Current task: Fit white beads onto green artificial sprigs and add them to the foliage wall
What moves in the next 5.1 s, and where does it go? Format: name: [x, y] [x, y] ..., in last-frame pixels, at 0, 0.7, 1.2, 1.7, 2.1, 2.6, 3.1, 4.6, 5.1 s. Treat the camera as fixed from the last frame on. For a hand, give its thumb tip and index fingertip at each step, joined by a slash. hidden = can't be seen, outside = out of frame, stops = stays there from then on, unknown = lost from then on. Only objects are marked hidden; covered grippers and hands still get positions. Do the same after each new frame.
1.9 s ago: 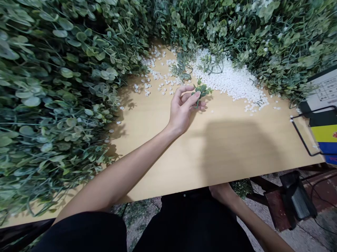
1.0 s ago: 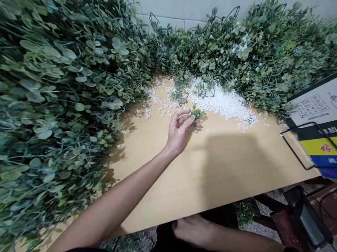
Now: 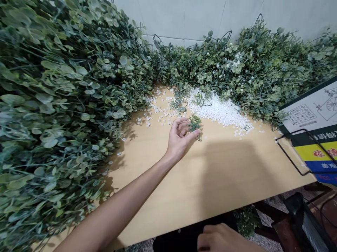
green artificial sprig: [195, 124] [196, 124] [203, 129] [204, 132] [201, 133] [206, 130] [194, 120] [203, 136] [201, 135]
left hand: [199, 131]/[188, 120] [199, 132]/[187, 119] [201, 133]/[194, 127] [199, 133]/[197, 129] [194, 133]/[189, 133] [202, 134]/[200, 132] [189, 123]/[184, 131] [206, 137]/[201, 135] [203, 132]/[201, 130]
right hand: outside [179, 251]/outside [202, 249]/outside [214, 121]/[212, 119] [215, 120]/[215, 122] [213, 125]/[213, 122] [237, 175]/[232, 176] [209, 132]/[207, 127] [208, 133]/[208, 129]

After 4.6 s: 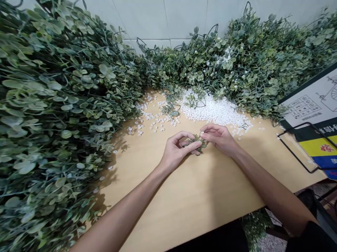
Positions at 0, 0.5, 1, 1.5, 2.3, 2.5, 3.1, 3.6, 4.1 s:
left hand: [199, 143]/[195, 140] [196, 137]/[195, 135] [194, 137]/[195, 143] [196, 138]/[196, 143] [197, 137]/[195, 140] [197, 138]/[194, 140] [196, 137]/[194, 142] [190, 135]/[191, 143] [195, 138]/[194, 142]

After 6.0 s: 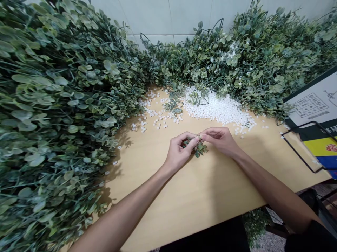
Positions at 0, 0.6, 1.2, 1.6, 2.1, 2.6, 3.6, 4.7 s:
green artificial sprig: [197, 146] [197, 137] [195, 136] [194, 138] [195, 141] [195, 143] [195, 143] [193, 138]
small white bead: hidden hidden hidden [207, 125] [202, 130] [202, 133] [200, 134] hidden
left hand: [200, 139]/[199, 142] [206, 143]/[197, 131] [202, 139]/[194, 135] [201, 136]/[198, 134] [199, 135]/[195, 144] [199, 137]/[195, 145] [201, 136]/[196, 144] [201, 138]/[196, 133]
right hand: [201, 138]/[200, 137] [214, 122]/[209, 119] [209, 126]/[204, 127] [207, 126]/[210, 123] [205, 132]/[208, 126] [204, 135]/[208, 129] [203, 137]/[208, 132] [225, 114]/[228, 111]

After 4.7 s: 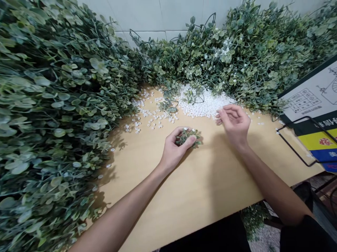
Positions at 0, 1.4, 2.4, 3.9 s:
green artificial sprig: [189, 137] [184, 135] [180, 136] [179, 137]
small white bead: [218, 111] [200, 128] [198, 131] [193, 135]
left hand: [197, 137]/[192, 133] [196, 137]/[184, 132] [192, 133]/[190, 140] [191, 134]/[189, 140]
right hand: [220, 112]/[223, 109] [202, 130]/[205, 126] [201, 133]/[204, 127] [195, 138]/[202, 135]

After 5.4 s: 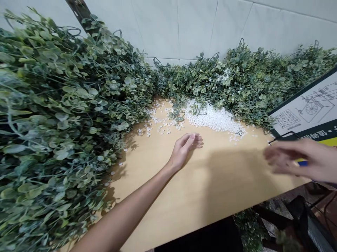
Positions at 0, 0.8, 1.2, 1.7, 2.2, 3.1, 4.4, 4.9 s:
green artificial sprig: [197, 109] [206, 101] [186, 134] [199, 141] [202, 140] [202, 146] stops
left hand: [194, 136]/[200, 136] [195, 137]/[197, 135] [190, 133]/[186, 132] [199, 140]/[197, 136] [199, 140]/[199, 138] [196, 139]/[193, 134] [196, 138]/[196, 140] [197, 139]/[196, 141]
right hand: [271, 165]/[274, 147] [207, 104]/[206, 100] [194, 140]/[198, 133] [222, 122]/[221, 119] [227, 123]/[224, 119] [229, 119]/[225, 119] [204, 135]/[205, 130] [203, 136]/[206, 133]

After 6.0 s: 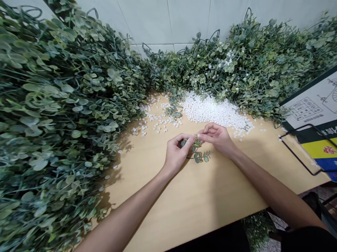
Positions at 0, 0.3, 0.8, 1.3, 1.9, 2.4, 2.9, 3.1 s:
left hand: [196, 137]/[195, 140] [195, 137]/[194, 141] [195, 137]/[194, 141] [195, 137]/[194, 141] [196, 137]/[194, 142] [196, 137]/[194, 142] [205, 145]/[195, 140] [204, 147]/[195, 143]
right hand: [200, 137]/[206, 133] [198, 139]/[206, 136] [198, 138]/[206, 136] [197, 140]/[206, 138] [198, 138]/[206, 138] [196, 140]/[205, 139] [220, 120]/[220, 117] [220, 121]/[218, 119]

